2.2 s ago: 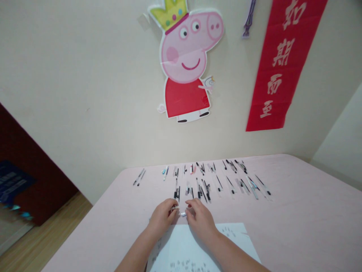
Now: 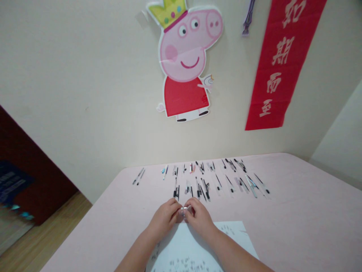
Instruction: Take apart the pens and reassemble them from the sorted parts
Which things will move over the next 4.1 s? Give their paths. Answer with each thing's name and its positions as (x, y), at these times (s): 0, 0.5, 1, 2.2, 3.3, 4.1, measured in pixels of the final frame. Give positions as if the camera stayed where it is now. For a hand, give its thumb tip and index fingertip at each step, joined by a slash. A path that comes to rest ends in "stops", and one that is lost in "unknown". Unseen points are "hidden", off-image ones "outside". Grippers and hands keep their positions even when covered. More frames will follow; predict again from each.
clear pen barrel: (183, 209) (182, 209) (182, 209) (175, 204) (161, 205) (186, 216)
black ink refill: hidden hidden hidden (187, 211) (185, 202) (191, 206)
left hand: (179, 212)/(184, 215) (176, 213)/(180, 213) (175, 213)/(181, 216) (175, 205)/(177, 206) (159, 206)/(161, 207) (183, 218)/(188, 220)
right hand: (186, 210)/(185, 210) (186, 209)/(186, 212) (187, 208)/(186, 211) (187, 215)/(183, 212) (192, 200)/(191, 202) (194, 201)/(192, 198)

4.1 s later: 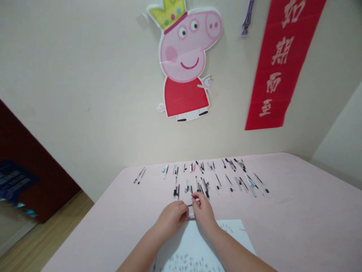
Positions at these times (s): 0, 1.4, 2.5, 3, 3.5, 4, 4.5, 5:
clear pen barrel: (186, 214) (169, 216) (169, 186) (169, 189) (169, 193) stops
black ink refill: (191, 205) (173, 206) (167, 181) (166, 183) stops
pale blue pen cap: hidden (174, 213) (170, 182) (170, 184) stops
left hand: (183, 216)/(187, 218) (168, 214)/(173, 216) (169, 188)/(170, 182) unknown
right hand: (194, 200)/(191, 196) (195, 197)/(192, 195) (195, 197)/(192, 195) (194, 197)/(192, 195) (195, 198)/(192, 195) (189, 219)/(181, 222) stops

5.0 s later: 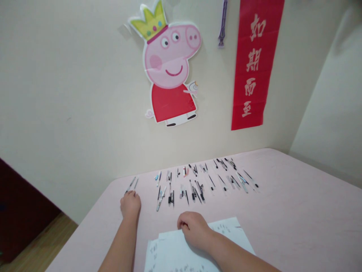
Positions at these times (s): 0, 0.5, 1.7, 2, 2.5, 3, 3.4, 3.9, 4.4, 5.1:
gray translucent pen: (135, 186) (138, 194) (179, 206) (178, 210) (178, 210) (177, 211) (176, 212) (172, 212) (173, 210) (178, 210)
left hand: (136, 195)/(136, 193) (133, 202)/(133, 203) (173, 211)/(176, 208) (178, 213)/(182, 214) (180, 212)/(182, 216) (178, 214)/(181, 217) (178, 214)/(182, 215) (178, 212)/(180, 214) (174, 207)/(176, 208) (177, 214)/(179, 216)
right hand: (186, 226)/(177, 230) (186, 226)/(177, 230) (188, 199)/(189, 205) (184, 206)/(185, 211) (184, 208)/(183, 213) (183, 209)/(182, 212) (183, 210)/(182, 212) (185, 205)/(184, 206) (186, 212)/(184, 214) (183, 209)/(184, 213)

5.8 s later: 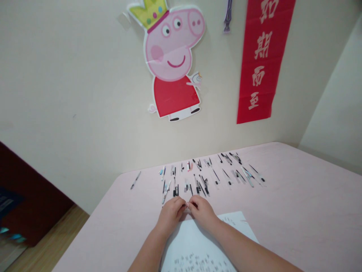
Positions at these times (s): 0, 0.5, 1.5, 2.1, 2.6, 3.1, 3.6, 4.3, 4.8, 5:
gray translucent pen: (184, 204) (184, 204) (169, 191) (171, 193) stops
left hand: (184, 206)/(186, 209) (183, 206)/(188, 207) (173, 190)/(174, 191) (180, 194)/(179, 193) (178, 193)/(177, 194) (178, 193)/(177, 195) (178, 193)/(177, 195) (176, 193)/(174, 197) (180, 196)/(179, 194) (180, 195)/(178, 196)

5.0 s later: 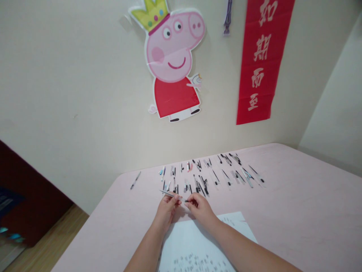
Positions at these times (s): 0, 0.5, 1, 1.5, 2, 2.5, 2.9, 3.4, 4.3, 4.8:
gray translucent pen: (170, 194) (170, 193) (168, 194) (166, 194) (166, 194) (170, 195) (172, 195) (152, 193) (175, 201) (172, 200)
black ink refill: hidden hidden hidden hidden hidden hidden hidden (178, 197) (183, 200) (182, 205)
small black pen tip: (187, 201) (187, 199) (187, 201) (189, 202) (189, 205) (189, 207) (189, 208) (189, 208) hidden hidden
left hand: (179, 195)/(177, 197) (181, 198)/(180, 195) (179, 195)/(177, 198) (176, 193)/(174, 196) (176, 193)/(174, 195) (179, 196)/(177, 198) (177, 194)/(176, 197) (158, 188)/(156, 190) (185, 202)/(183, 202) (181, 198)/(178, 205)
right hand: (187, 204)/(188, 205) (187, 201)/(188, 204) (188, 204)/(188, 205) (191, 204)/(189, 203) (190, 206)/(188, 207) (187, 205)/(183, 197) (190, 202)/(184, 198) (192, 203)/(186, 202) (187, 203)/(182, 201) (186, 209)/(182, 208)

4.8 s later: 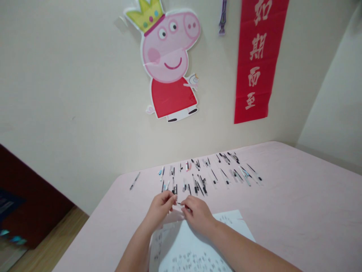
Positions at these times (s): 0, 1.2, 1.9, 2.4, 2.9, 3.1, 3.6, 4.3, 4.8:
gray translucent pen: (170, 199) (183, 205) (172, 210) (147, 202) (144, 199) hidden hidden hidden hidden
left hand: (178, 197)/(176, 204) (185, 216)/(192, 207) (173, 216)/(179, 212) (146, 207)/(151, 202) (152, 188)/(153, 191) (151, 191)/(153, 187) (151, 195)/(152, 187) (150, 194)/(153, 185) (153, 180)/(155, 173)
right hand: (184, 209)/(180, 207) (197, 190)/(193, 189) stops

